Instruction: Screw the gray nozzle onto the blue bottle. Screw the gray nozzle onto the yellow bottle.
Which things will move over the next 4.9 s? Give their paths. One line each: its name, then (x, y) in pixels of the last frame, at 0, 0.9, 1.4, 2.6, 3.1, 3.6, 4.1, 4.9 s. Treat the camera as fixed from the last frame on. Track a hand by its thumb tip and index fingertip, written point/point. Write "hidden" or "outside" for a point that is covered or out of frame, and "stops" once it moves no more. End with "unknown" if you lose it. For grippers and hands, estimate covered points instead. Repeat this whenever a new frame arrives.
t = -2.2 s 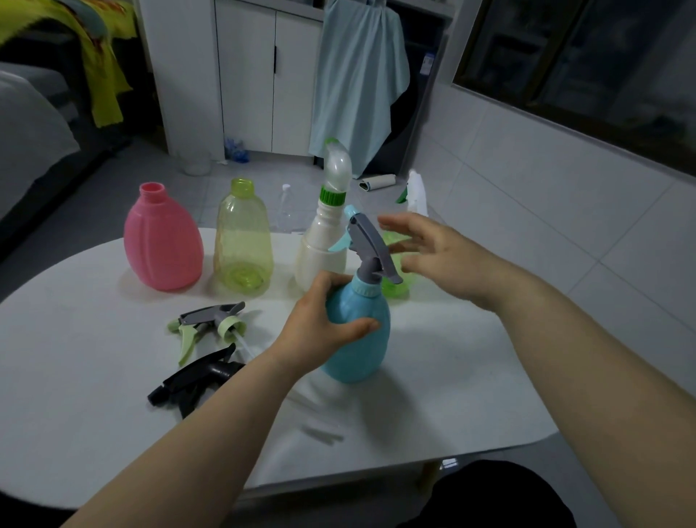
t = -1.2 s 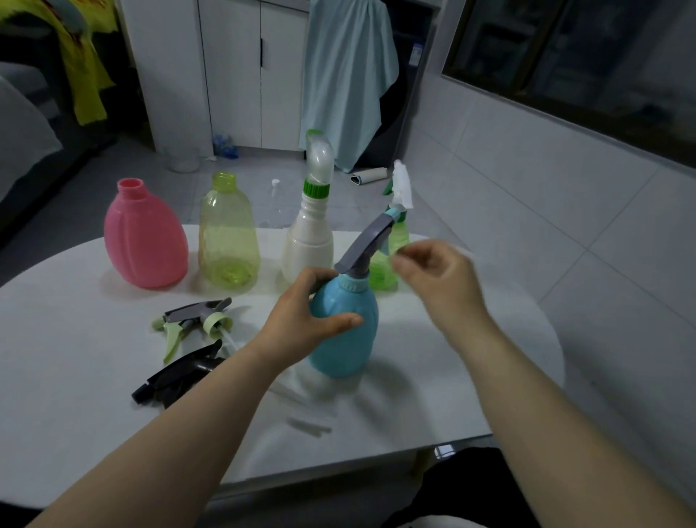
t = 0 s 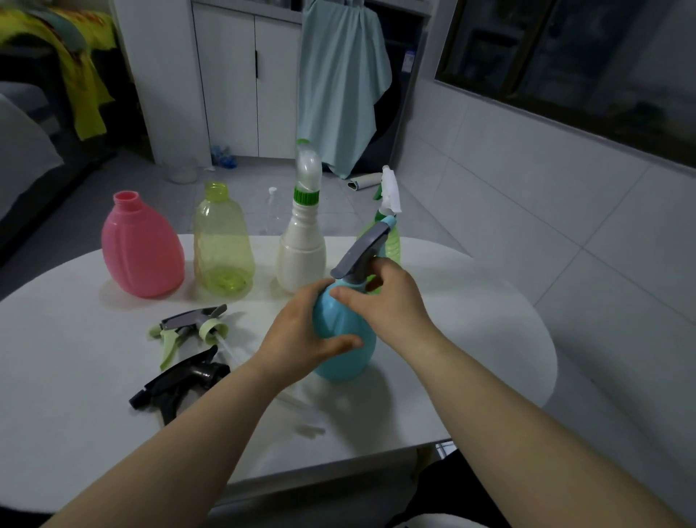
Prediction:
blue bottle: (345, 332) (459, 257) (447, 257) (435, 255) stops
gray nozzle with blue trigger: (364, 250) (496, 199) (471, 197) stops
gray nozzle with pale green trigger: (190, 326) (190, 326) (190, 326) (190, 326) (187, 314) (190, 331) (239, 281) (349, 200)
left hand: (358, 338)/(338, 275) (380, 327)/(370, 299) (381, 327)/(371, 298) (150, 331)/(163, 312) (139, 347)/(132, 315) (137, 348)/(131, 317) (139, 349)/(137, 326) (251, 231)/(212, 178)
right hand: (329, 284)/(341, 266) (468, 214)/(467, 206) (443, 226)/(448, 216) (319, 296)/(317, 290) (188, 313)/(210, 320) (200, 338)/(214, 335) (251, 294)/(247, 289) (358, 238)/(346, 221)

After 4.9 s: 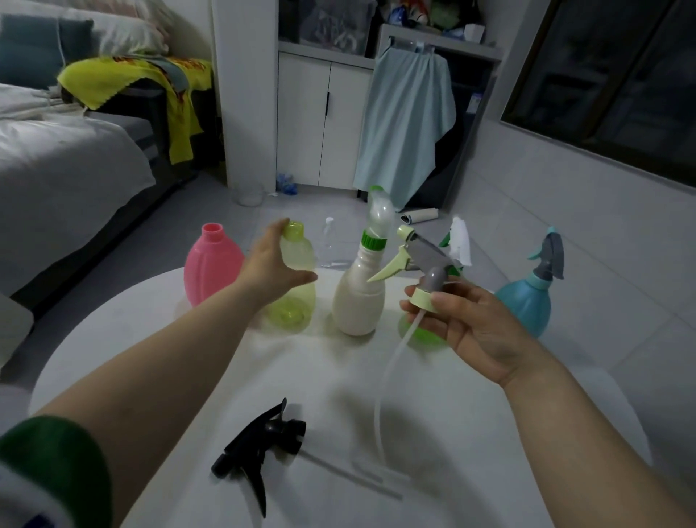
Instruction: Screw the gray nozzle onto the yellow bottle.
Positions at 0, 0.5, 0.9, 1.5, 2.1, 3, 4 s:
translucent yellow bottle: (291, 280) (312, 333) (312, 350) (311, 352) (312, 351) (318, 352) (321, 346)
gray nozzle with pale green trigger: (424, 259) (524, 177) (535, 142) (462, 166) (322, 237) (314, 248) (323, 246)
left hand: (316, 272)/(287, 219) (329, 330)/(321, 265) (327, 355)/(311, 297) (327, 355)/(309, 298) (326, 353)/(306, 298) (336, 350)/(310, 293) (332, 348)/(314, 291)
right hand: (432, 301)/(418, 279) (490, 213)/(492, 202) (493, 173)/(497, 162) (428, 203)/(439, 186) (319, 292)/(311, 268) (294, 296)/(310, 269) (312, 294)/(312, 271)

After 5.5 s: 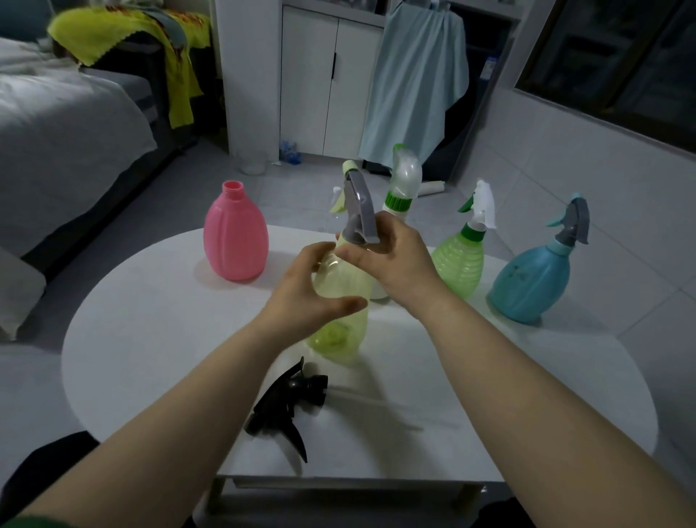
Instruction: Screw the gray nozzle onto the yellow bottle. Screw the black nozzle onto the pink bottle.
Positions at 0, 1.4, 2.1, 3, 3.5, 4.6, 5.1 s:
translucent yellow bottle: (340, 304) (343, 301) (343, 303) (342, 304) (343, 308) (317, 250) (312, 249)
gray nozzle with pale green trigger: (357, 204) (357, 201) (364, 206) (363, 212) (363, 213) (324, 165) (325, 165)
left hand: (363, 296)/(334, 237) (355, 312)/(336, 254) (355, 310)/(336, 255) (360, 318)/(342, 259) (363, 324)/(341, 256) (335, 257)/(287, 224) (242, 348)/(227, 313)
right hand: (333, 246)/(348, 229) (353, 253)/(347, 218) (341, 248)/(342, 222) (340, 251)/(338, 230) (342, 252)/(346, 228) (387, 345)/(380, 336) (390, 349)/(381, 341)

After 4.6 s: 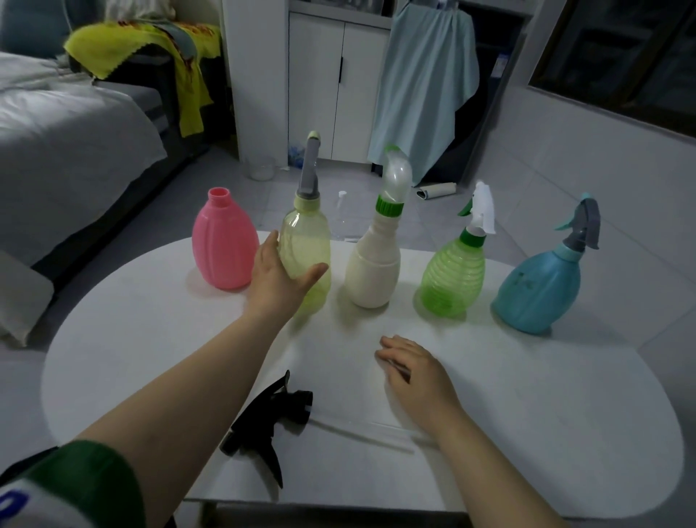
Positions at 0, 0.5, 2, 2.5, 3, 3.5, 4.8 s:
pink bottle: (225, 242) (225, 242) (226, 247) (233, 252) (288, 354) (333, 372) (330, 372)
black spray nozzle: (265, 418) (265, 418) (356, 313) (395, 295) (444, 248) (559, 126) (329, 293)
left hand: (323, 264)/(275, 230) (223, 360)/(211, 323) (227, 210)/(209, 198) (240, 206)/(231, 197) (311, 309)/(308, 284) (358, 356)/(335, 309) (349, 360)/(331, 302)
right hand: (379, 357)/(372, 347) (382, 361)/(374, 352) (353, 325)/(346, 303) (389, 309)/(381, 293) (429, 262)/(432, 248) (513, 156)/(507, 160) (356, 291)/(376, 216)

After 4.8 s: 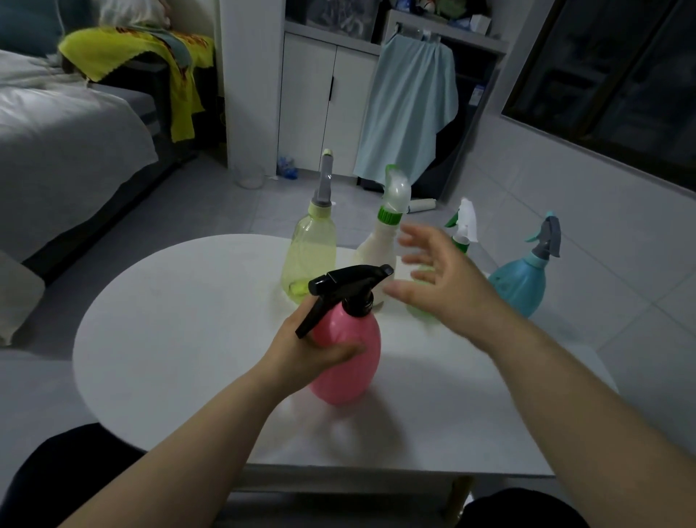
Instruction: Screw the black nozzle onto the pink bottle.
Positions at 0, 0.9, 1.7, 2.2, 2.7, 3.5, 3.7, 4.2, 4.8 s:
pink bottle: (346, 354) (346, 352) (345, 353) (353, 352) (360, 349) stops
black spray nozzle: (348, 286) (353, 251) (351, 260) (360, 260) (370, 265) (385, 270) (389, 270) (388, 293) (361, 265)
left hand: (362, 343)/(351, 294) (362, 346)/(350, 307) (364, 349)/(352, 291) (373, 357)/(356, 289) stops
right hand: (376, 282)/(392, 224) (348, 296)/(350, 273) (336, 307)/(355, 288) (341, 304)/(365, 290) (362, 309)/(355, 274) (359, 302)/(365, 290) (372, 288)/(409, 297) (350, 257)/(363, 267) (346, 262)/(355, 222)

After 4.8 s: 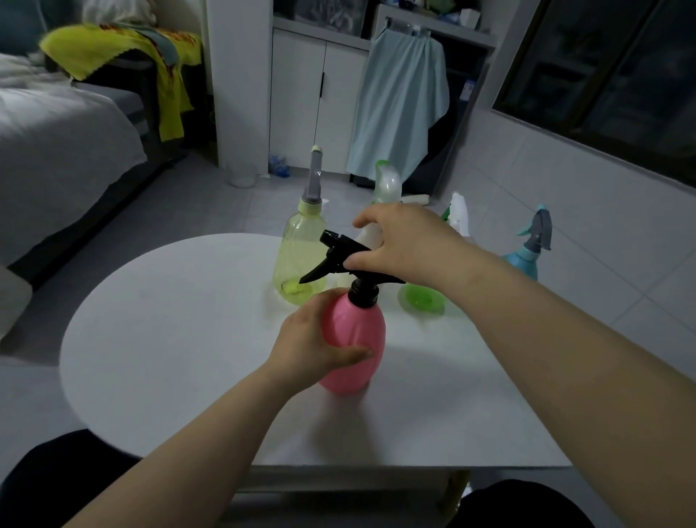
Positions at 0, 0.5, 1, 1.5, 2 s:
pink bottle: (352, 344) (353, 342) (353, 342) (359, 342) (320, 330)
black spray nozzle: (353, 261) (358, 263) (362, 259) (368, 259) (316, 248)
left hand: (370, 350)/(349, 287) (367, 361)/(351, 290) (364, 359)/(349, 292) (384, 326)/(354, 276) (338, 288)/(328, 269)
right hand: (338, 258)/(346, 218) (352, 303)/(342, 278) (346, 297)/(352, 280) (390, 327)/(381, 305) (392, 357)/(388, 340)

